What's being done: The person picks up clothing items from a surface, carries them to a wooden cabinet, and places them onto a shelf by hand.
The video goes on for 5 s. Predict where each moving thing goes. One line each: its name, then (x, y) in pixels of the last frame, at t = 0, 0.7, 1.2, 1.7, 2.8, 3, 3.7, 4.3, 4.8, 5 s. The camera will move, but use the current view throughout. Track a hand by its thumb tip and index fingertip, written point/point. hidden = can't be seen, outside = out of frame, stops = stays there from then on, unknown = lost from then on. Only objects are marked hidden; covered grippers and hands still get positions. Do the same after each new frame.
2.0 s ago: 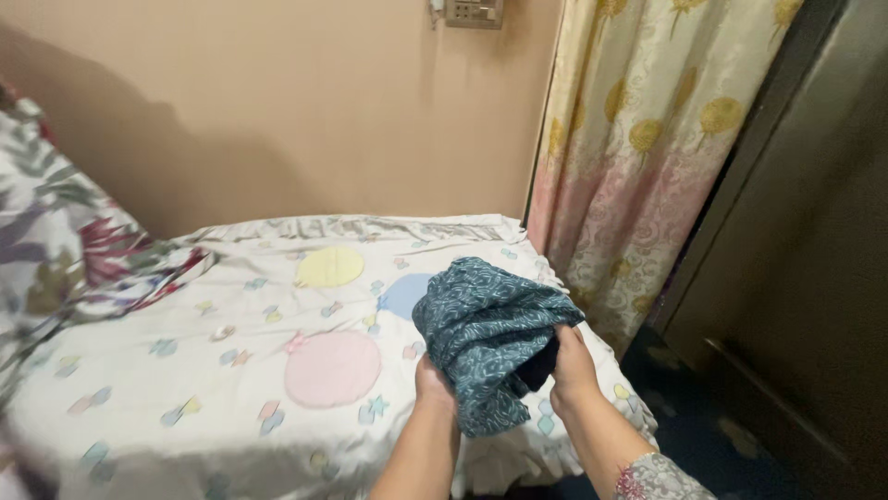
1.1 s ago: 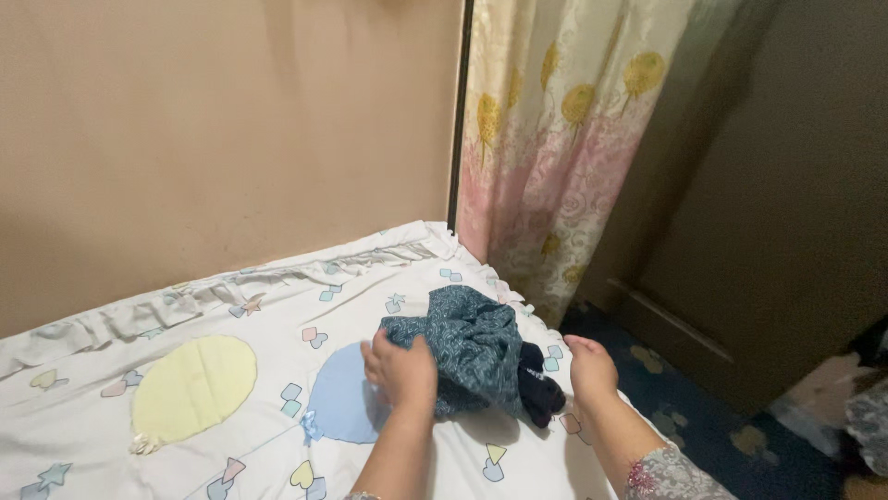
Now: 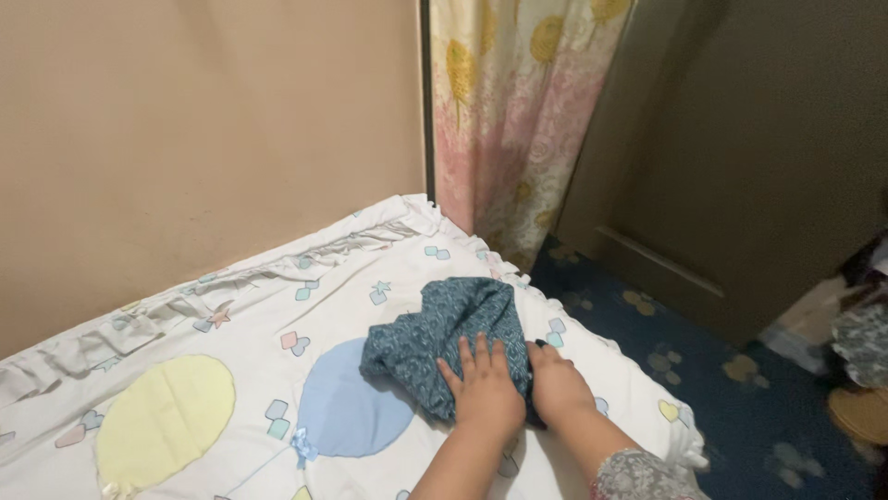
teal patterned and dark navy clothes bundle: (452, 342) (482, 436) stops
left hand: (513, 392)/(495, 342) outside/(751, 463) outside unknown
right hand: (543, 387)/(532, 332) outside/(785, 483) outside unknown

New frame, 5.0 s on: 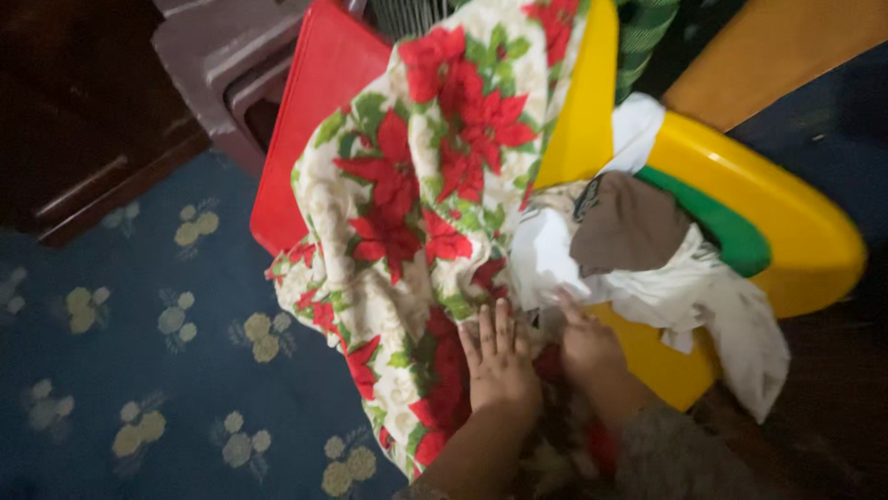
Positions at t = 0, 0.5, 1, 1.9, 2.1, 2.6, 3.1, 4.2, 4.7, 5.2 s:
white garment with dark lettering: (544, 260) (544, 279) (736, 327) (473, 326) (371, 337) outside hidden hidden hidden hidden
left hand: (526, 360)/(514, 314) (525, 345)/(528, 315) (581, 352)/(585, 312) (395, 395)/(434, 342) (271, 447)/(283, 420) unknown
right hand: (569, 337)/(563, 300) (575, 345)/(579, 341) outside (567, 303)/(541, 288) (420, 311)/(383, 308) outside unknown

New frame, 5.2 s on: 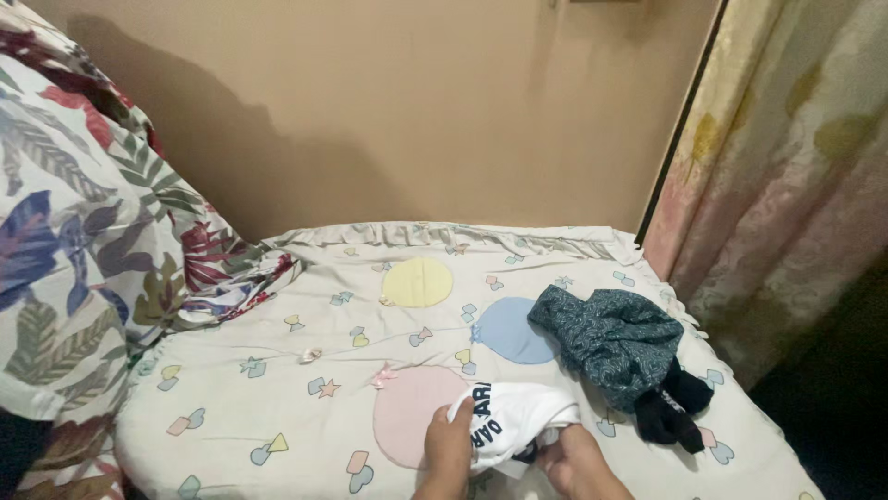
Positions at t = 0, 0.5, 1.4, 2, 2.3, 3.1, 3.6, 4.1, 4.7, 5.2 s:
white garment with dark lettering: (516, 419) (496, 362) (494, 378) (494, 378) (494, 378) hidden hidden hidden hidden hidden
left hand: (470, 401)/(466, 410) (463, 340)/(439, 330) (584, 442)/(584, 387) outside unknown
right hand: (553, 408)/(541, 403) (541, 382)/(561, 359) (583, 445)/(619, 405) outside unknown

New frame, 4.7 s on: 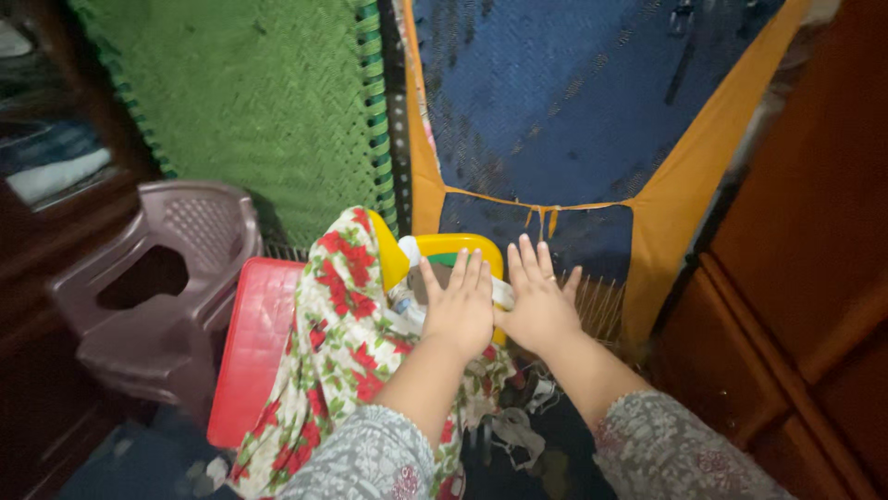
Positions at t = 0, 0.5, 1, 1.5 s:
left hand: (484, 301)/(482, 261) (460, 296)/(469, 265) (466, 260)/(470, 232) (500, 242)/(499, 219)
right hand: (486, 311)/(515, 244) (461, 304)/(498, 255) (466, 264)/(493, 225) (505, 246)/(521, 208)

